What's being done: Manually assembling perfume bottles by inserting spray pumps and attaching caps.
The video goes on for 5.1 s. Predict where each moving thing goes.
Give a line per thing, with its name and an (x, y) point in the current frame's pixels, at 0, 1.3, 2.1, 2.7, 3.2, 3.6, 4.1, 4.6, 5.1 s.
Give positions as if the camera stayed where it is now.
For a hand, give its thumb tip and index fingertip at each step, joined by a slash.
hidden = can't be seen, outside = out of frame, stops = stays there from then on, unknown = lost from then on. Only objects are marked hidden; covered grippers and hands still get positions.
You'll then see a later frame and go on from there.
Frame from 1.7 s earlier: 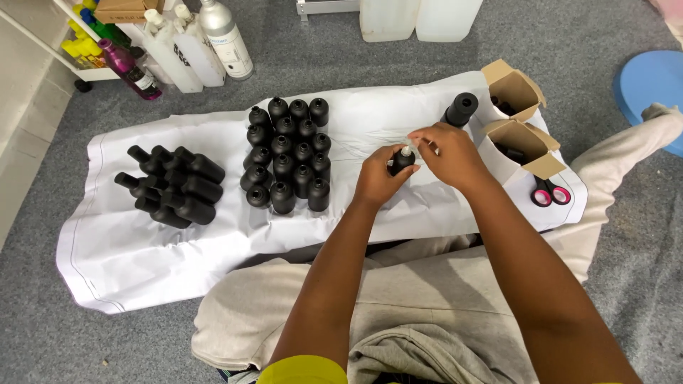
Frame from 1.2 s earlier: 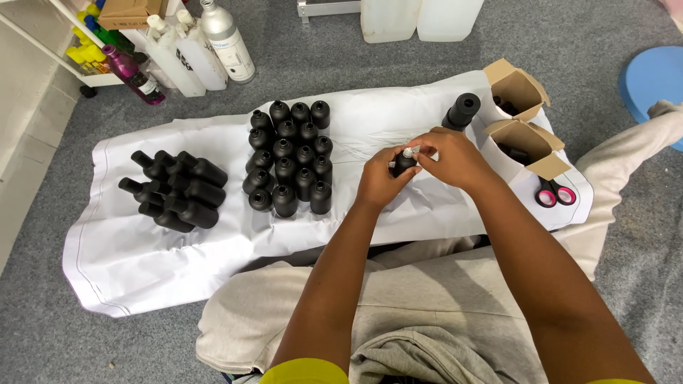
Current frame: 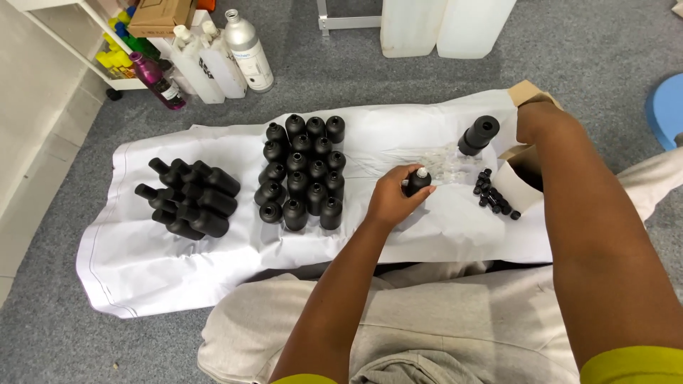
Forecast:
small black collar ring: hidden hidden hidden hidden hidden hidden (519, 118) (540, 104) (559, 72)
right hand: (533, 138)/(522, 132) (532, 140)/(518, 135) (532, 143)/(515, 136) (531, 141)/(518, 138) (530, 140)/(513, 136) (523, 134)/(516, 121) (528, 129)/(513, 119) (534, 118)/(527, 109) (568, 65)/(549, 63)

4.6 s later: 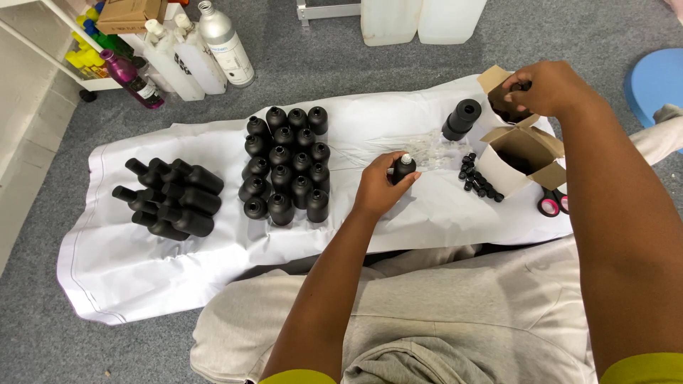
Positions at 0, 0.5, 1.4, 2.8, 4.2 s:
small black collar ring: (521, 86) (537, 52) (475, 65) (410, 157) (408, 159)
right hand: (516, 101)/(508, 92) (545, 45)/(527, 44) (491, 58)/(474, 52) (411, 162)/(407, 155) (407, 165)/(410, 157)

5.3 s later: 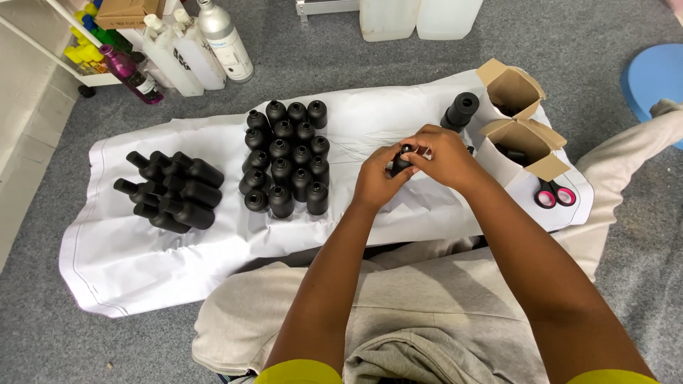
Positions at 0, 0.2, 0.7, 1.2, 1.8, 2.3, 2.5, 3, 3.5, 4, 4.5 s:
small black collar ring: (407, 149) (405, 150) (405, 148) (406, 152) (413, 150) (416, 147) (420, 141) (411, 148) (407, 152) stops
left hand: (416, 169)/(406, 145) (411, 164)/(407, 150) (409, 160)/(409, 152) (409, 159)/(410, 153) (410, 160)/(410, 150) (413, 157)/(406, 140) (409, 158)/(407, 148) (410, 161)/(404, 152) (408, 165)/(405, 155) stops
right hand: (408, 158)/(402, 143) (408, 158)/(403, 146) (407, 155)/(405, 147) (408, 151)/(405, 145) (418, 140)/(411, 147) (420, 138)/(416, 137) (425, 137)/(421, 131) (413, 157)/(410, 140) (411, 159)/(407, 147) (415, 158)/(408, 148) (413, 158)/(408, 155)

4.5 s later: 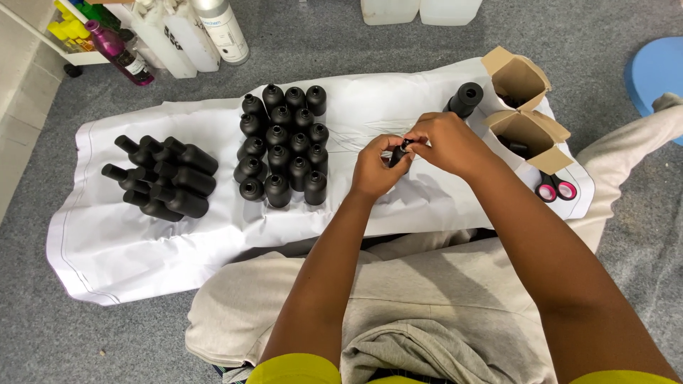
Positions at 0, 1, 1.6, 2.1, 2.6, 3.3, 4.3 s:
black cylindrical pressing tool: (463, 101) (463, 101) (455, 107) (458, 105) (458, 106) (469, 75) (420, 127)
right hand: (416, 148)/(411, 144) (414, 150)/(410, 146) (451, 122)/(451, 86) (464, 114)/(458, 84) (467, 107)/(459, 83) (486, 65)/(495, 37) (419, 127)/(417, 97)

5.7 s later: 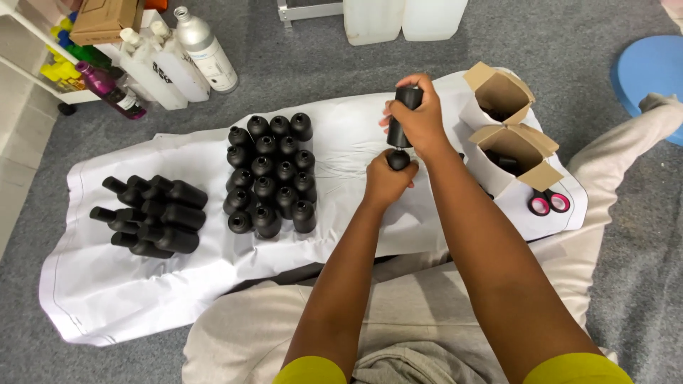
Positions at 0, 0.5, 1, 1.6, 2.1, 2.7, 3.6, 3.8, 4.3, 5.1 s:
black cylindrical pressing tool: (403, 116) (398, 119) (398, 121) (397, 121) (399, 124) (399, 123) (403, 126) (405, 126) (399, 127) (402, 131)
right hand: (391, 102)/(400, 85) (385, 94)/(393, 93) (386, 100)/(394, 95) (388, 100)/(395, 96) (390, 102)/(397, 97) (389, 100)/(396, 97) (407, 90)/(405, 100) (398, 98)/(401, 100) (388, 98)/(377, 91) (396, 90)/(389, 107)

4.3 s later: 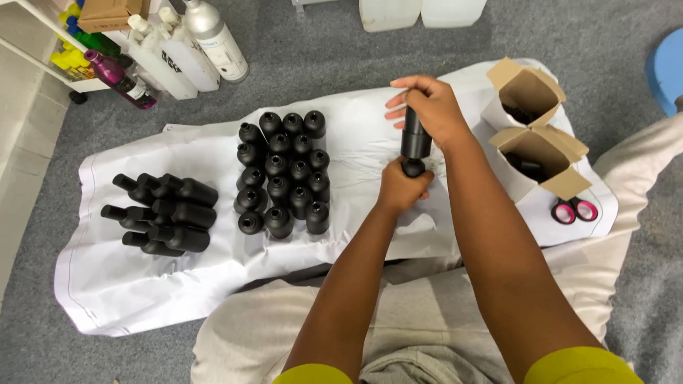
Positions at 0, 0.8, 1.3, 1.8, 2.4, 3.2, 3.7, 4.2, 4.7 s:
black perfume bottle: (412, 167) (413, 169) (414, 169) (413, 169) (424, 170) (436, 179) (426, 191) (432, 199) (431, 194)
black cylindrical pressing tool: (417, 128) (420, 132) (418, 133) (416, 131) (450, 132) (468, 138) (429, 161) stops
left hand: (430, 177)/(422, 175) (429, 177)/(421, 176) (429, 175)/(420, 174) (428, 177)/(419, 175) (445, 179)/(423, 156) (459, 193)/(445, 167) (456, 191)/(438, 179) (454, 186)/(433, 167) (454, 182)/(437, 174)
right hand: (407, 97)/(395, 88) (415, 88)/(408, 106) (416, 92)/(405, 109) (405, 91)/(406, 115) (446, 117)/(454, 114) (457, 114)/(474, 103) (418, 133)/(412, 139) (425, 141)/(412, 147) (425, 137)/(415, 149)

